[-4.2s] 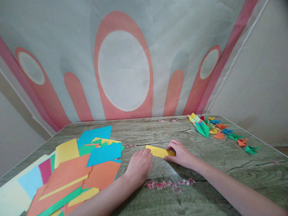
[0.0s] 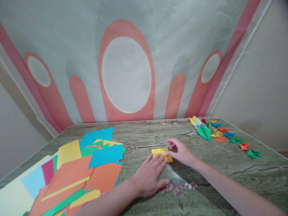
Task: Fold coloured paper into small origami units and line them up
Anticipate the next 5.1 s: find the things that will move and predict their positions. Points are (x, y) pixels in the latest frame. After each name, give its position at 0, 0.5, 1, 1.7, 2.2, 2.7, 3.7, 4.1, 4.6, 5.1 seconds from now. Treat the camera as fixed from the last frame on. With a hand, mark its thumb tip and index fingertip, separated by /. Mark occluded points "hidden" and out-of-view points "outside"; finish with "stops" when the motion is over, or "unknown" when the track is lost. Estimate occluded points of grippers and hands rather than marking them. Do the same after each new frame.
right hand: (168, 152)/(166, 143) (163, 150)/(161, 149) (164, 154)/(162, 150) (165, 155)/(164, 152) (166, 152)/(166, 150) (169, 153)/(162, 149) (168, 155)/(158, 151) (162, 154)/(158, 149) (160, 157)/(159, 150) (160, 158)/(159, 150)

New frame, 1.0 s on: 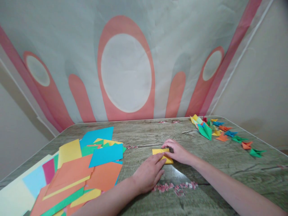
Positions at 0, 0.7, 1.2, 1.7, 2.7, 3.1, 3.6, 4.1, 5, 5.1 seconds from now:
left hand: (164, 172)/(168, 161) (164, 165)/(166, 158) (161, 162)/(163, 156) (162, 162)/(163, 156) (160, 167)/(160, 158) (155, 163)/(159, 158) (156, 163)/(159, 162) (156, 165)/(161, 161) (157, 151)/(155, 151) (158, 149)/(156, 149)
right hand: (164, 153)/(162, 149) (165, 154)/(164, 151) (166, 151)/(166, 149) (169, 152)/(162, 148) (169, 154)/(158, 149) (162, 153)/(158, 148) (160, 156)/(159, 149) (160, 157)/(160, 149) (161, 155)/(161, 148) (164, 146)/(164, 150)

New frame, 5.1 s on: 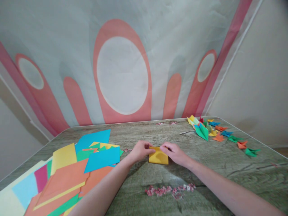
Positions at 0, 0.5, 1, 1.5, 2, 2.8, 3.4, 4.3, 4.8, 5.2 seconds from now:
folded yellow paper: (158, 155) (161, 152) (161, 152) (161, 152) (161, 151) (162, 154) (162, 151) (162, 150) (160, 147) (159, 146)
left hand: (155, 151)/(154, 151) (159, 146)/(160, 148) (159, 145)/(160, 146) (158, 146)/(160, 146) (159, 146)/(161, 146) (157, 151)/(157, 142) (162, 159)/(165, 151) (163, 167)/(164, 158) (161, 162)/(162, 155) (160, 161)/(162, 154)
right hand: (161, 149)/(162, 153) (165, 144)/(164, 149) (165, 145)/(166, 149) (166, 145)/(165, 148) (166, 144)/(166, 148) (163, 146)/(163, 149) (162, 144)/(162, 146) (162, 143)/(162, 145) (165, 144)/(161, 145) (167, 155)/(161, 154)

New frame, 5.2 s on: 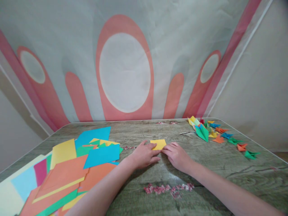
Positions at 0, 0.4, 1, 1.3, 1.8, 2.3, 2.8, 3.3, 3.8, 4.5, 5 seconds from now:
left hand: (160, 160)/(161, 153) (159, 159)/(159, 154) (159, 158)/(158, 155) (159, 159)/(158, 155) (167, 164)/(161, 152) (154, 159)/(152, 157) (161, 159)/(162, 152) (157, 160)/(157, 159) (159, 157)/(156, 157) (160, 157)/(158, 156) (159, 157)/(159, 155)
right hand: (166, 154)/(160, 153) (164, 156)/(159, 153) (171, 151)/(169, 153) (165, 157)/(159, 152) (165, 157)/(160, 152) (166, 155)/(160, 154) (166, 155)/(162, 154) (171, 154)/(167, 154) (169, 155)/(164, 153) (169, 153)/(165, 152) (169, 156)/(165, 152)

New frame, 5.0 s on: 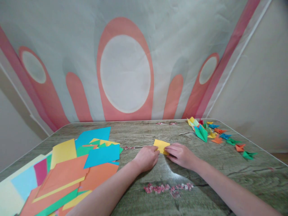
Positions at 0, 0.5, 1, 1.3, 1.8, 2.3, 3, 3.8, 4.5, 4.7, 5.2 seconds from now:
left hand: (159, 157)/(159, 155) (158, 156)/(158, 155) (155, 153)/(157, 153) (156, 153)/(158, 153) (159, 151)/(157, 152) (152, 147)/(150, 149) (158, 159)/(158, 159) (157, 161)/(162, 156) stops
right hand: (169, 156)/(165, 152) (169, 154)/(165, 152) (168, 154)/(164, 151) (166, 155)/(162, 152) (167, 151)/(164, 151) (169, 154)/(166, 155) (168, 158)/(166, 158) (167, 150)/(169, 154) stops

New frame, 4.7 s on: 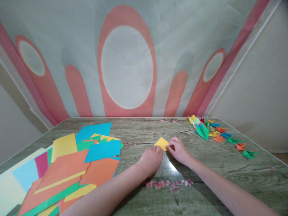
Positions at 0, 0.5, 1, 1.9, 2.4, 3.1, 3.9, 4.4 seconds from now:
right hand: (168, 146)/(170, 149) (168, 146)/(170, 149) (168, 146)/(170, 149) (168, 146)/(169, 149) (168, 146)/(169, 149) (168, 146)/(169, 149) (168, 150)/(163, 149) (166, 152)/(161, 150)

